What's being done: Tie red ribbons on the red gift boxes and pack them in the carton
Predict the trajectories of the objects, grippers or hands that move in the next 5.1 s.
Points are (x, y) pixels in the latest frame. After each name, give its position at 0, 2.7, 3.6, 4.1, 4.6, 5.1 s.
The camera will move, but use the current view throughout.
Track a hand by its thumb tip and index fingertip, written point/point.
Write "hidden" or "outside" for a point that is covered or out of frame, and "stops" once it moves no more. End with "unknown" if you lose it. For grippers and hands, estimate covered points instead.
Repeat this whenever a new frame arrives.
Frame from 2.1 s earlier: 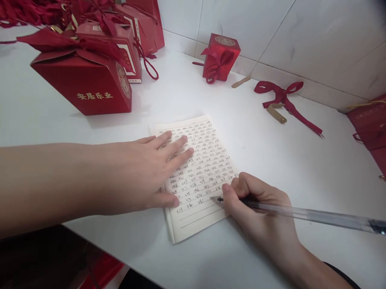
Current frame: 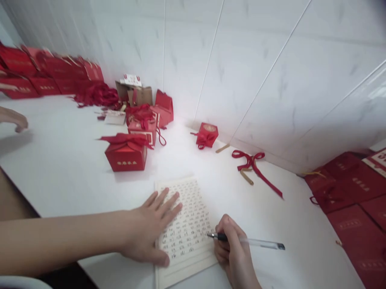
clear pen with black grip: (246, 241) (226, 206) stops
red gift box with petal flaps: (127, 155) (125, 157) outside outside stops
red satin ribbon: (128, 140) (121, 141) hidden outside stops
right hand: (223, 216)/(223, 238) (109, 167)/(126, 153) unknown

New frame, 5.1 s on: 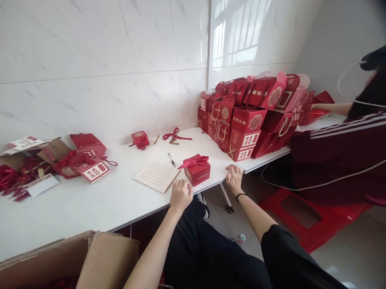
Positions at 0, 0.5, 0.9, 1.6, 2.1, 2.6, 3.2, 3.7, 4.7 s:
red gift box with petal flaps: (197, 170) (197, 170) (197, 170) (197, 170) (197, 170) (196, 172) (200, 180) (198, 180) (197, 182)
red satin ribbon: (196, 161) (196, 161) (196, 161) (196, 161) (197, 161) (197, 165) (198, 173) (195, 173) (194, 174)
left hand: (188, 186)/(190, 189) (187, 184)/(189, 186) (187, 187)/(187, 188) (187, 188)/(188, 192) (183, 163)/(184, 169) (182, 175)/(185, 180) (182, 188)/(183, 195) (180, 176)/(180, 183) (186, 169)/(185, 171)
right hand: (228, 174)/(225, 171) (228, 172)/(226, 169) (222, 171)/(222, 166) (224, 171)/(221, 166) (212, 155)/(209, 165) (208, 163)/(212, 170) (210, 163)/(212, 169) (208, 166)/(208, 168) (205, 173)/(207, 176)

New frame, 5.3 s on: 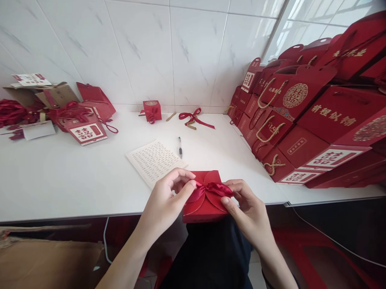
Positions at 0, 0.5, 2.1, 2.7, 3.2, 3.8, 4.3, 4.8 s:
left hand: (195, 181)/(194, 181) (189, 179)/(189, 181) (178, 201)/(187, 188) (180, 187)/(188, 180) (186, 181)/(184, 186) (185, 177)/(181, 188) (181, 177)/(179, 188) (179, 183)/(168, 202)
right hand: (224, 196)/(224, 195) (224, 190)/(225, 198) (218, 195)/(217, 196) (221, 185)/(219, 194) (222, 185)/(222, 195) (220, 186)/(225, 198) (223, 183)/(228, 196) (233, 177)/(226, 194)

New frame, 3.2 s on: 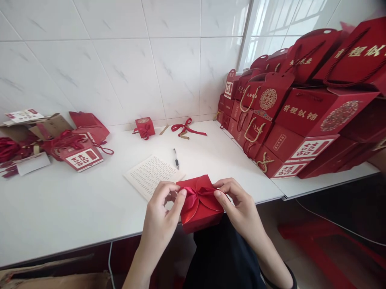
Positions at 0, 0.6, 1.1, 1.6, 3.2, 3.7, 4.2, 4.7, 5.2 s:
red gift box with petal flaps: (200, 204) (199, 204) (200, 202) (202, 202) (204, 201) (199, 200) (197, 204) (216, 227) (220, 200)
red satin ribbon: (198, 194) (198, 194) (198, 195) (201, 194) (205, 191) (199, 189) (199, 190) (219, 144) (228, 185)
left hand: (184, 191)/(183, 197) (182, 187)/(180, 199) (179, 188)/(179, 200) (178, 194)/(170, 215) (152, 141)/(155, 148) (173, 126)/(175, 130) (181, 121)/(176, 119) (221, 93)/(210, 87) (179, 126)/(175, 121)
right hand: (217, 190)/(219, 200) (216, 191)/(223, 202) (219, 187)/(226, 199) (227, 181)/(224, 198) unknown

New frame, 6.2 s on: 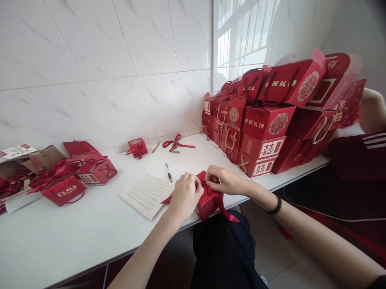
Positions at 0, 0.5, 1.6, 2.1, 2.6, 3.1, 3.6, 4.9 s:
red gift box with petal flaps: (208, 198) (208, 198) (204, 197) (204, 198) (203, 198) (202, 200) stops
red satin ribbon: (209, 189) (207, 185) (202, 179) stops
left hand: (197, 183)/(199, 187) (199, 184)/(200, 188) (181, 164)/(184, 168) (166, 173)/(172, 177) (167, 185)/(173, 195) (129, 172)/(123, 196) (133, 154)/(132, 175) (149, 161)/(144, 159)
right hand: (209, 182)/(208, 184) (208, 182)/(208, 184) (244, 141)/(239, 149) (254, 119)/(248, 125) (255, 110)/(262, 115) (234, 144)/(246, 146) (229, 141)/(240, 147) (230, 133)/(234, 124)

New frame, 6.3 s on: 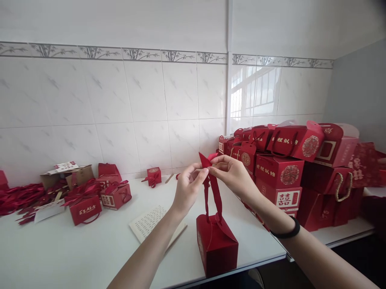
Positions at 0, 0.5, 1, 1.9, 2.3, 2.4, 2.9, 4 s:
red satin ribbon: (210, 181) (208, 177) (209, 184) (221, 192) (218, 187) (216, 190) (219, 220) (220, 227)
left hand: (207, 168)/(208, 169) (207, 163)/(204, 168) (208, 168)/(208, 173) (216, 195)/(226, 197) (208, 195)/(211, 193) (194, 195)/(193, 195) (162, 222)/(158, 228) (202, 231)/(200, 237)
right hand: (205, 167)/(210, 166) (210, 165)/(213, 154) (219, 186)/(219, 187) (221, 181)/(211, 179) (232, 166)/(231, 163) (242, 170)/(242, 166) (281, 203)/(286, 202) (238, 220)/(237, 222)

